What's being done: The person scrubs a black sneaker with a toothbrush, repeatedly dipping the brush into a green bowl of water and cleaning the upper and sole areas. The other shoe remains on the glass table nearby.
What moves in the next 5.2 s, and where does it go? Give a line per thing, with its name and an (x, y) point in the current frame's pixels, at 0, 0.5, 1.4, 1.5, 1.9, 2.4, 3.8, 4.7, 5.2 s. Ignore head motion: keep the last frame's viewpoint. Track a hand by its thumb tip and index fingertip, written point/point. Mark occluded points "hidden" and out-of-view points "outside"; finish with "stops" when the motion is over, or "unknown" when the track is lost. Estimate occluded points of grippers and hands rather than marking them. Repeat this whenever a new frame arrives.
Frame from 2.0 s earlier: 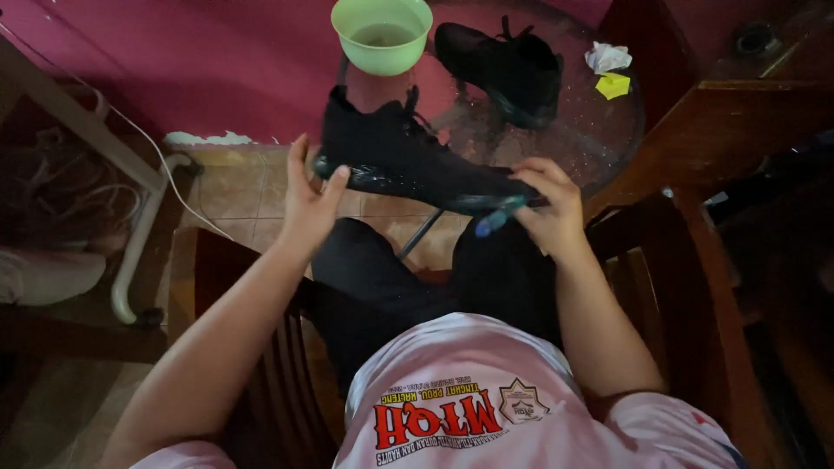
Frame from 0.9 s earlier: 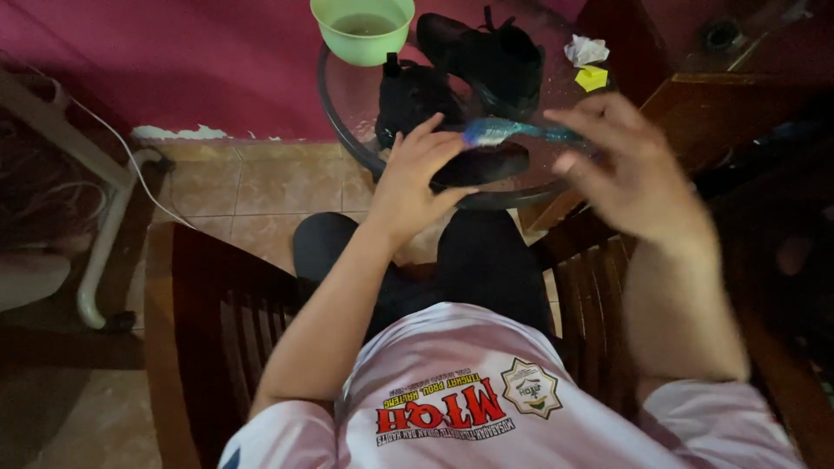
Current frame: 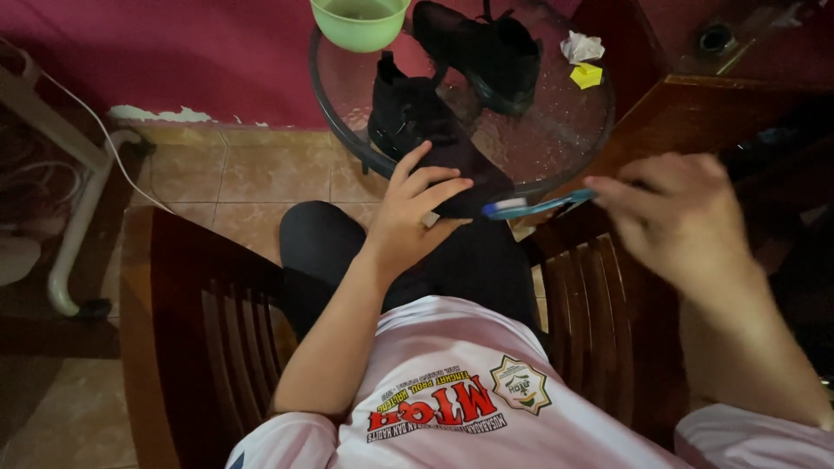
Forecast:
black sneaker: (430, 137) (435, 143) (432, 141) (434, 141) (429, 137) (455, 147) (475, 148) (457, 148) (450, 149)
blue toothbrush: (547, 205) (553, 208) (502, 206) (490, 212) (496, 208) (496, 210) (473, 209) (477, 201) (464, 200)
left hand: (466, 216)/(468, 185) (470, 214)/(466, 184) (469, 220)/(449, 187) (474, 220)/(466, 188) (456, 213)/(443, 185) (454, 216)/(440, 194) (430, 207)/(419, 180) (415, 217)/(381, 185) (395, 185)/(365, 184)
right hand: (601, 193)/(591, 187) (607, 197)/(594, 192) (551, 202)/(541, 192) (541, 206)/(530, 199) (542, 210)/(532, 200) (550, 215)/(540, 198) (513, 216)/(506, 199) (518, 198)/(511, 191) (502, 196)/(493, 188)

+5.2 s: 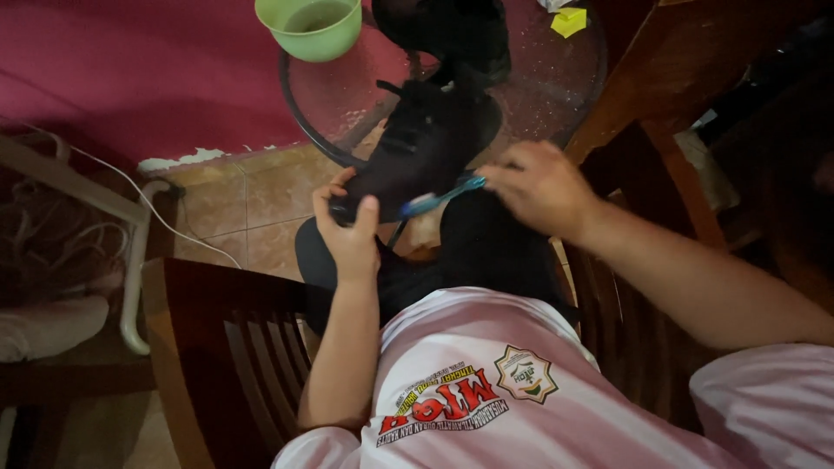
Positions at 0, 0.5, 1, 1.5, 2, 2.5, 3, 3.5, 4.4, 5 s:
black sneaker: (424, 146) (421, 143) (418, 138) (421, 141) (418, 139) (409, 134) (413, 134) (414, 134) (405, 143) (400, 147)
blue toothbrush: (451, 193) (442, 195) (471, 178) (481, 154) (499, 127) (500, 123) (510, 107) (477, 149) (459, 172) (492, 160)
left hand: (375, 195)/(348, 198) (362, 192)/(342, 177) (347, 191)/(339, 180) (354, 193)/(341, 179) (345, 191)/(337, 180) (323, 188)/(329, 188) (328, 188)/(328, 188) (324, 186)/(323, 187) (368, 185)/(298, 185) (351, 193)/(282, 183)
right hand: (489, 181)/(478, 174) (481, 182)/(467, 170) (503, 171)/(487, 163) (523, 158)/(512, 151) (537, 138)/(530, 134) (544, 133)/(530, 119) (546, 124)/(538, 110) (520, 150)/(515, 142) (488, 167)/(485, 167) (527, 159)/(519, 152)

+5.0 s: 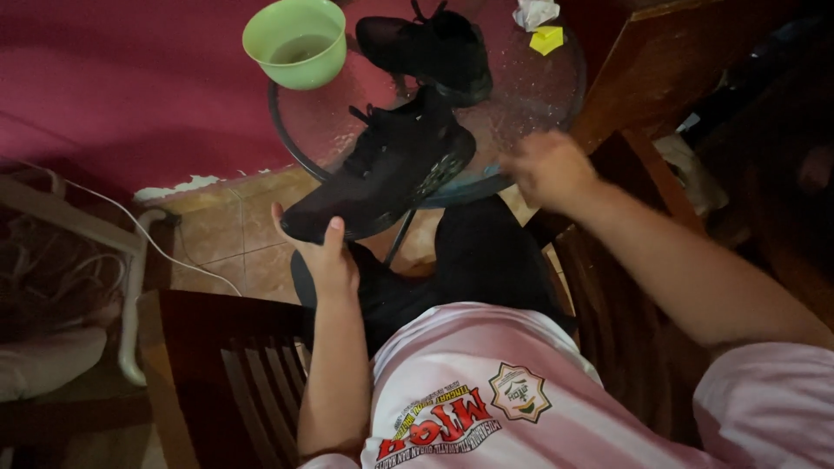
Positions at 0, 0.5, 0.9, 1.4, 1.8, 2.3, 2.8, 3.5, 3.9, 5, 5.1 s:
black sneaker: (388, 165) (384, 166) (382, 164) (382, 159) (379, 159) (381, 160) (376, 159) (379, 162) (382, 171) (443, 183) (457, 172)
blue toothbrush: (480, 173) (485, 147) (485, 138) (438, 190) (466, 154) (488, 124) (473, 146) (488, 134) (469, 166) (555, 111) (563, 115)
left hand: (343, 213)/(274, 207) (328, 213)/(268, 210) (320, 217)/(274, 210) (311, 208)/(282, 212) (308, 207)/(283, 213) (307, 207)/(292, 206) (301, 209)/(286, 215) (307, 211)/(288, 214) (313, 215)/(291, 201) (329, 176)/(309, 165) (384, 190)/(328, 167)
right hand: (514, 171)/(506, 165) (529, 153)/(515, 145) (524, 155)/(514, 148) (471, 198)/(456, 181) (503, 172)/(496, 166) (511, 149)/(510, 142) (502, 164)/(503, 166) (511, 156)/(513, 157) (512, 167)/(496, 161) (512, 154)/(512, 146) (514, 155)/(518, 148)

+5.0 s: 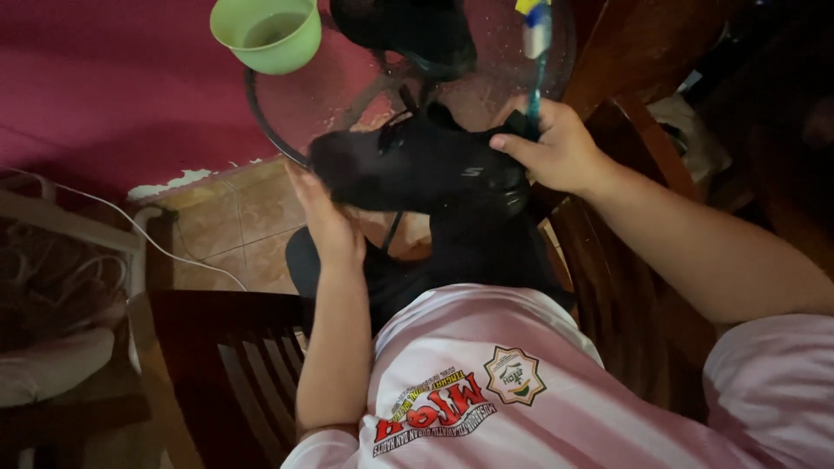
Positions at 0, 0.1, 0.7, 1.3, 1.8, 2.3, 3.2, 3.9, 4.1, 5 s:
black sneaker: (424, 165) (437, 153) (421, 148) (407, 142) (409, 142) (399, 144) (385, 141) (382, 140) (383, 142) (366, 148)
blue toothbrush: (536, 81) (543, 85) (486, 126) (448, 201) (474, 192) (471, 187) (459, 186) (457, 175) (425, 196) (405, 198)
left hand: (303, 166)/(286, 155) (361, 177)/(303, 156) (474, 223)/(437, 169) (444, 208)/(405, 175) (446, 210)/(405, 178) (436, 207)/(391, 178) (402, 209)/(362, 176) (387, 210)/(358, 175) (424, 205)/(356, 172) (400, 202)/(322, 180)
right hand: (493, 130)/(494, 121) (495, 132)/(499, 123) (468, 169)/(474, 144) (500, 196)/(477, 191) (524, 188)/(529, 184) (516, 181)/(524, 181) (504, 174)/(503, 177) (489, 174)/(486, 169) (459, 192)/(467, 190) (440, 192)/(444, 197)

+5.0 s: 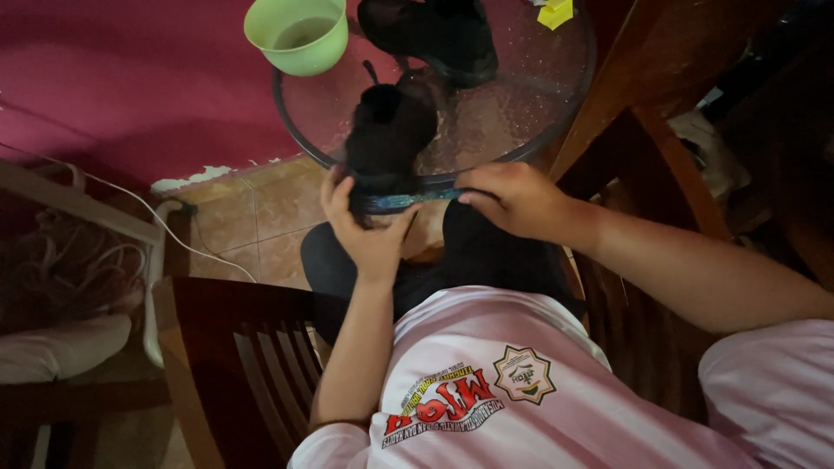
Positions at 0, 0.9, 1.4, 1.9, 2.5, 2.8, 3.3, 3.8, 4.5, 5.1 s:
black sneaker: (388, 146) (411, 151) (407, 152) (405, 152) (396, 150) (415, 158) (428, 161) (411, 156) (396, 147) (391, 144)
blue toothbrush: (424, 197) (426, 190) (454, 177) (444, 183) (457, 165) (442, 171) (430, 172) (430, 164) (424, 187) (441, 168)
left hand: (418, 200)/(345, 175) (427, 216)/(354, 184) (429, 214)/(353, 183) (422, 210)/(347, 180) (405, 212)/(333, 186) (430, 220)/(357, 187) (444, 232)/(370, 169) (414, 220)/(338, 166) (393, 207)/(331, 169) (386, 205)/(323, 171)
right hand: (459, 191)/(462, 197) (472, 187)/(456, 175) (505, 170)/(485, 163) (500, 177)/(480, 168) (505, 162)/(491, 158) (485, 173)/(469, 162) (474, 187)/(457, 170) (474, 184)/(458, 171) (472, 197)/(456, 179) (489, 179)/(471, 165)

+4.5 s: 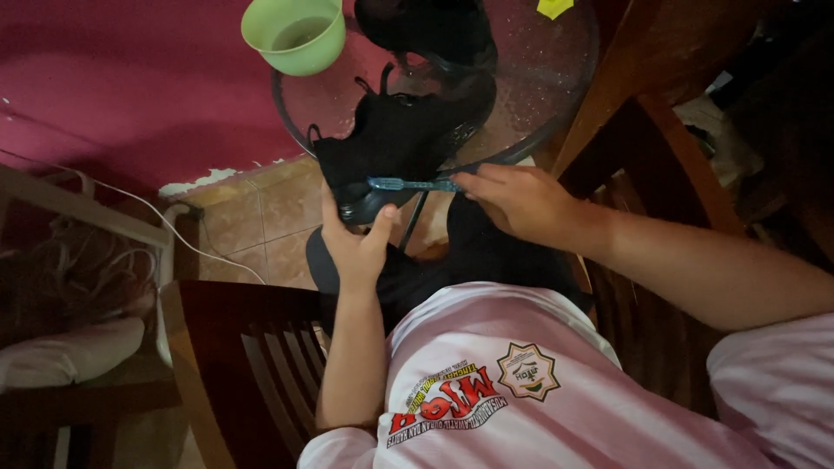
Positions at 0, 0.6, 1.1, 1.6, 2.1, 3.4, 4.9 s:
black sneaker: (395, 146) (390, 143) (400, 141) (374, 143) (330, 143) (329, 157) (375, 159)
blue toothbrush: (424, 185) (441, 166) (432, 203) (428, 192) (458, 114) (319, 8) (469, 139)
left hand: (393, 206)/(330, 170) (386, 204)/(323, 173) (407, 215)/(348, 189) (369, 210)/(324, 195) (337, 206)/(284, 188) (306, 218)/(286, 184) (403, 214)/(333, 188)
right hand: (472, 193)/(456, 176) (490, 175)/(471, 162) (487, 204)/(463, 190) (476, 205)/(460, 195) (518, 140)/(496, 119) outside (501, 163)/(486, 157)

